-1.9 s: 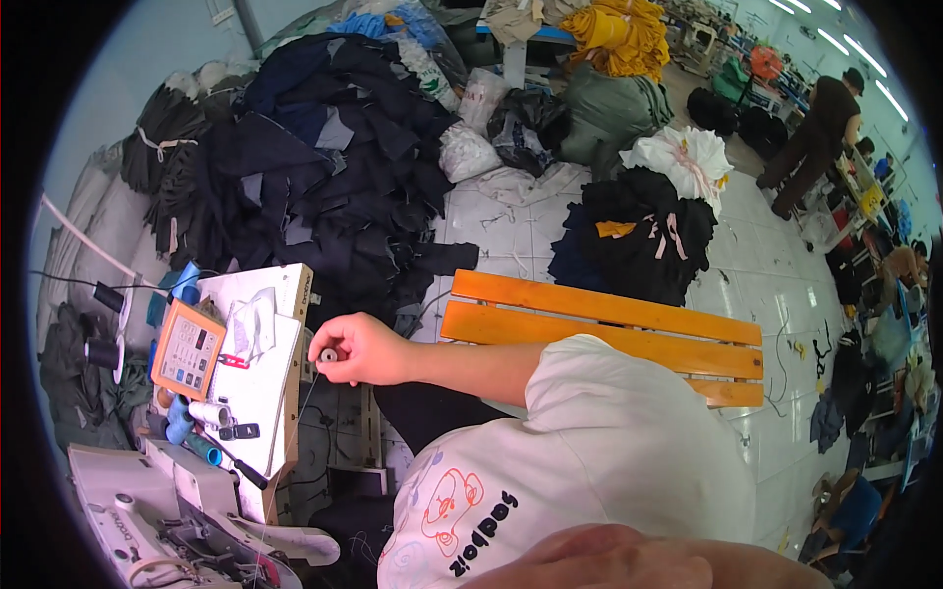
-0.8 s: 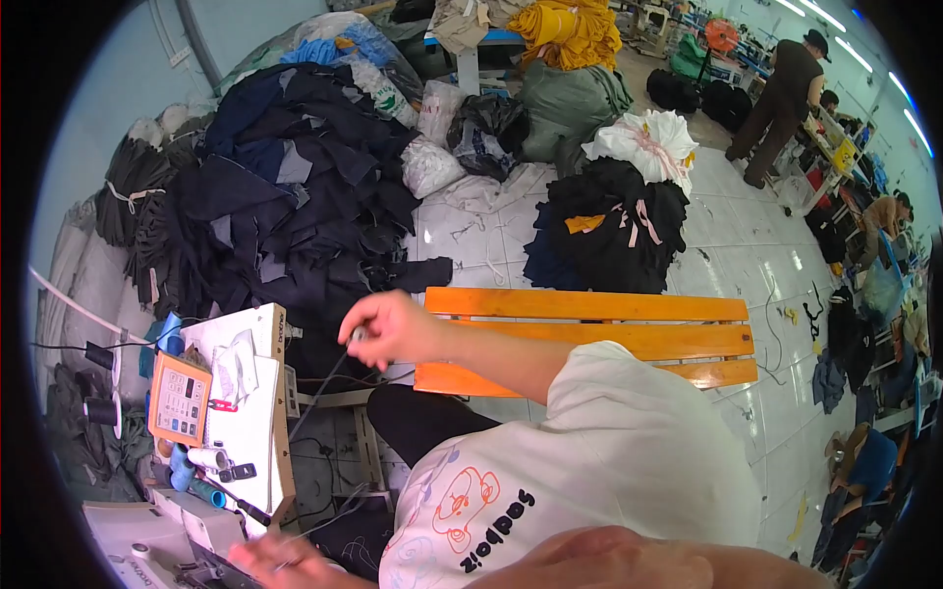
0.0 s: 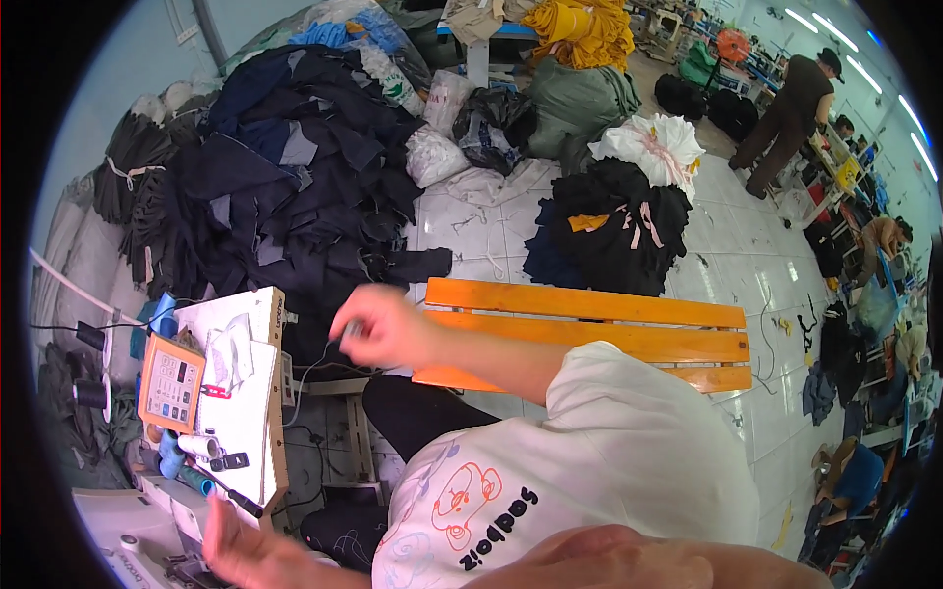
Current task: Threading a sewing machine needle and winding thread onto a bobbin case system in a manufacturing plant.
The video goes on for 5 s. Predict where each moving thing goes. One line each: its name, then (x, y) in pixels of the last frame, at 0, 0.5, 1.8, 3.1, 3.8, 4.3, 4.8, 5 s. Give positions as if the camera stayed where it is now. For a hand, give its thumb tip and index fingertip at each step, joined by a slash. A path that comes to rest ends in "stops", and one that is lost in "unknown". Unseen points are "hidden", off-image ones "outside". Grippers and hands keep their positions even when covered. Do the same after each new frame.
metal bobbin with blue thread: (352, 330) (374, 269) (342, 300) (333, 379) (322, 433) (354, 282) (381, 238) (350, 294)
dark metal bobbin case: (354, 330) (376, 269) (344, 301) (336, 379) (325, 433) (355, 282) (382, 238) (352, 294)
loose light blue thread: (287, 427) (236, 557) (237, 528) (249, 472) (293, 442) (226, 529) (255, 529) (238, 511)
left hand: (226, 538)/(222, 522) (205, 576)/(193, 563) (208, 537)/(198, 517) (240, 496)/(233, 464) (284, 455)/(283, 434) (212, 530)/(200, 504) (213, 532)/(218, 529) (216, 513)/(215, 491)
right hand: (349, 351)/(341, 341) (353, 293)/(351, 284) (338, 326)/(329, 315) (341, 388)/(329, 380) (328, 433)/(316, 427) (346, 312)/(338, 297) (372, 253)/(366, 244) (356, 320)/(348, 303)

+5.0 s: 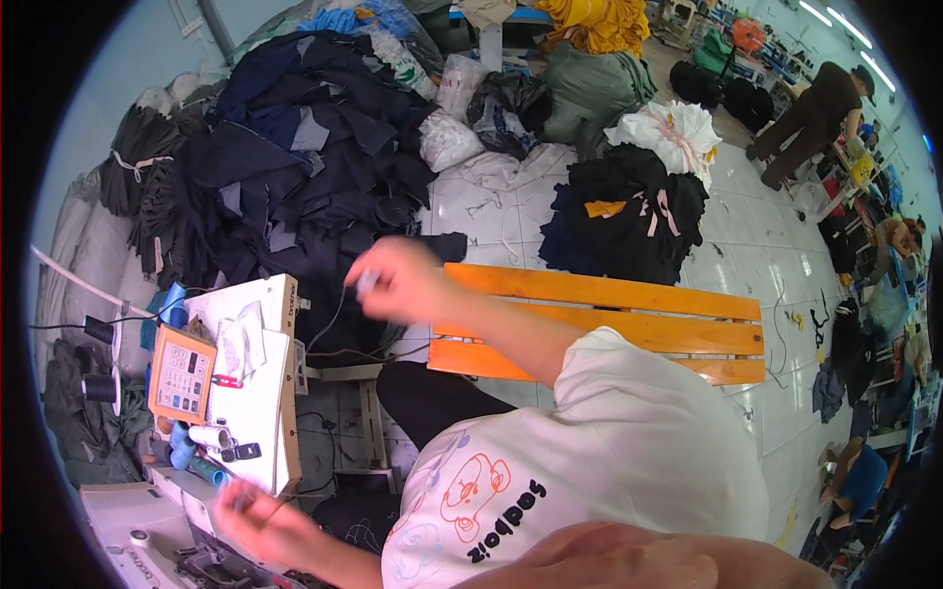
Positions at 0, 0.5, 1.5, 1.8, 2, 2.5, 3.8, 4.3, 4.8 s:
metal bobbin with blue thread: (365, 281) (411, 212) (340, 420) (401, 225) (360, 332) (400, 231) (331, 363) (326, 431) (334, 363)
dark metal bobbin case: (367, 281) (412, 212) (342, 420) (403, 224) (361, 332) (402, 231) (331, 363) (327, 430) (334, 362)
loose light blue thread: (250, 505) (268, 527) (276, 533) (278, 535) (266, 444) (277, 528) outside (347, 480) (316, 475)
left hand: (228, 507)/(227, 484) (222, 527)/(231, 522) (332, 439)/(333, 422) (244, 528)/(245, 524) (270, 470)/(255, 450) (237, 519)/(245, 516) unknown
right hand: (371, 307)/(363, 291) (393, 238)/(385, 226) (358, 423)/(339, 415) (396, 245)/(391, 230) (376, 346)/(361, 333) (385, 260)/(377, 246) (343, 369)/(315, 360) (336, 433)/(305, 423) (343, 362)/(326, 360)

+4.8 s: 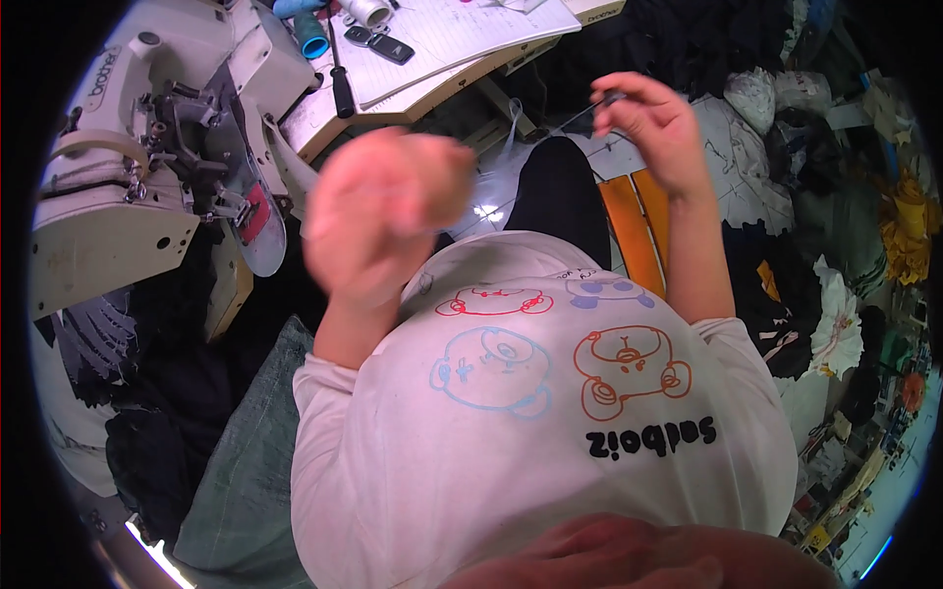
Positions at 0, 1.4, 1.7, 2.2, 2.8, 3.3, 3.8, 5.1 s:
metal bobbin with blue thread: (611, 99) (565, 107) (585, 93) (678, 53) (584, 106) (520, 138) (487, 139) (491, 157)
dark metal bobbin case: (613, 99) (567, 107) (587, 93) (679, 53) (587, 107) (521, 137) (547, 126) (533, 151)
loose light blue thread: (498, 147) (515, 238) (515, 249) (446, 197) hidden hidden hidden (469, 150)
left hand: (327, 195)/(376, 236) (540, 174)/(544, 189) (537, 183)/(542, 199) (509, 196)/(520, 211) (496, 150)/(498, 116) (492, 142)/(524, 140) (462, 141)/(486, 137) (462, 154)/(455, 154)
right hand: (623, 109)/(607, 87) (567, 124)/(557, 90) (577, 108)/(571, 77) (659, 57)/(663, 31) (571, 131)/(566, 75) (529, 150)/(516, 123) (554, 139)/(532, 111) (501, 173)/(483, 141)

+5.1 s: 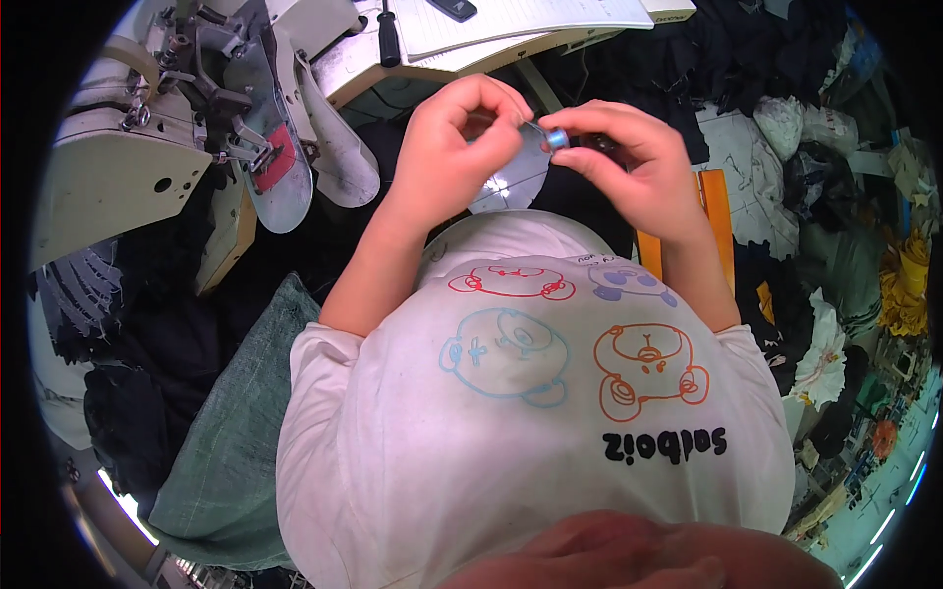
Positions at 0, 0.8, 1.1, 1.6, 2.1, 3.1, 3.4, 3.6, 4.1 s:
metal bobbin with blue thread: (556, 138) (641, 124) (664, 130) (738, 170) (805, 163) hidden hidden hidden hidden
dark metal bobbin case: (601, 143) (674, 131) (696, 140) hidden hidden hidden hidden hidden hidden
loose light blue thread: (533, 127) (552, 123) (580, 119) (594, 134) (591, 128) (631, 113) (602, 112) (569, 114) (552, 114)
left hand: (524, 129)/(517, 128) (477, 109)/(471, 115) (478, 108)/(470, 114) (507, 114)/(497, 116) (481, 126)/(471, 128) (497, 169)/(506, 131) (621, 183)/(628, 137) (518, 107)/(560, 124) (446, 83)/(436, 140)
right hand: (562, 157)/(550, 120) (641, 136)/(636, 106) (668, 143)/(664, 121) (749, 160)/(732, 175) (820, 147)/(801, 175) (847, 141)/(838, 136) (613, 136)/(642, 140) (588, 113)/(611, 139) (639, 114)/(640, 151)

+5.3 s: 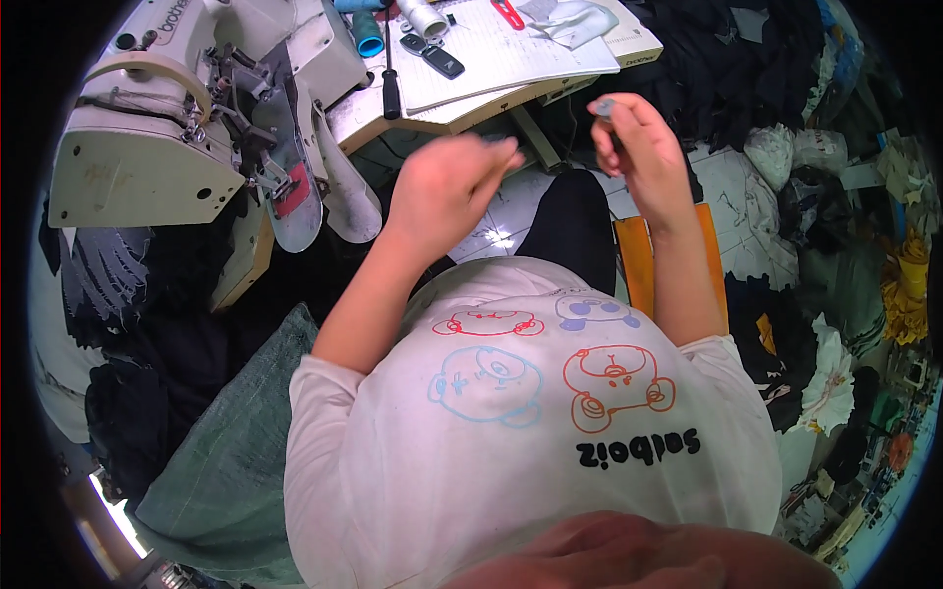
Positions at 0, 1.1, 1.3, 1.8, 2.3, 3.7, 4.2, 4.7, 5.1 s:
metal bobbin with blue thread: (604, 107) (510, 29) (483, 14) outside hidden (490, 145) (485, 151) (489, 149) (492, 157)
red thread snips: (507, 13) (507, 13) (504, 11) (497, 7) (492, 4) (384, 187) (407, 188) (416, 168) (417, 192)
left hand: (504, 170)/(501, 155) (498, 163)/(486, 149) (481, 189)/(475, 175) (453, 151)/(444, 135) (464, 176)/(456, 160) (468, 201)/(465, 150) (474, 199)/(473, 152) (460, 197)/(482, 154) (481, 203)/(474, 149)
right hand: (623, 111)/(599, 114) (505, 44)/(511, 29) (483, 19)/(486, 10) outside (505, 18)/(525, 8) (504, 159)/(492, 107) (510, 159)/(513, 89) (507, 164)/(518, 83) (511, 168)/(511, 99)

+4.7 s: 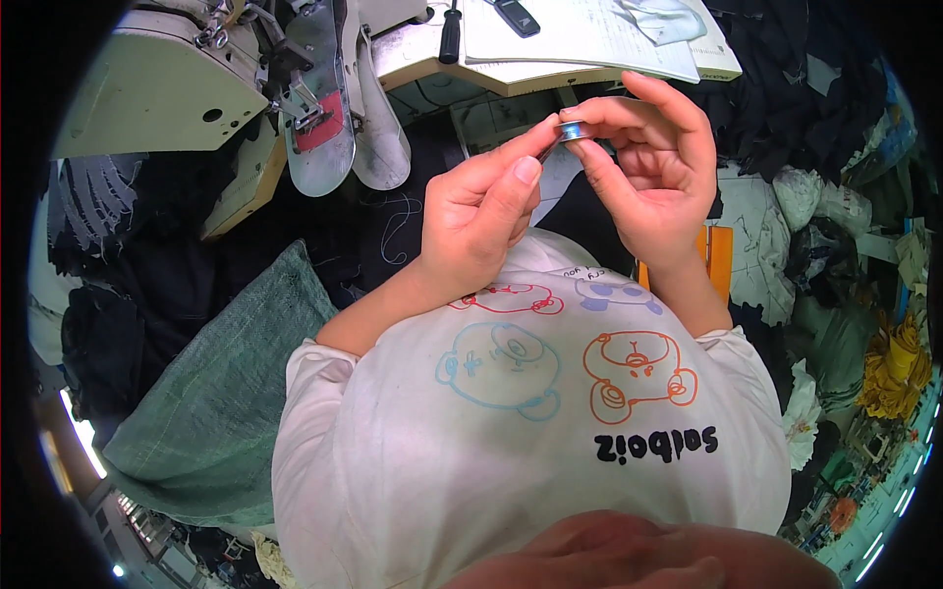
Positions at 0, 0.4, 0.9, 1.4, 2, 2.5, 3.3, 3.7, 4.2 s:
metal bobbin with blue thread: (570, 131) (572, 140) (573, 142) (573, 160) (572, 173) (570, 171) (570, 176) (566, 175) (572, 169)
red thread snips: (542, 155) (526, 183) (550, 157) (546, 180) (548, 184) (527, 191) (552, 184) (538, 186) (521, 190)
left hand: (524, 174)/(557, 132) (541, 185)/(550, 125) (534, 180)/(554, 148) (527, 188)/(564, 196) (537, 192)/(550, 197) (546, 186)/(544, 204) (550, 188)/(550, 209) (540, 190)/(552, 218) (553, 190)/(532, 193)
right hand: (583, 152)/(625, 72) (585, 157)/(616, 87) (587, 158)/(614, 98) (585, 182)/(577, 116) (569, 179)/(560, 156) (596, 166)/(574, 153) (586, 174)/(570, 161) (563, 188)/(550, 164) (576, 174)/(570, 153)

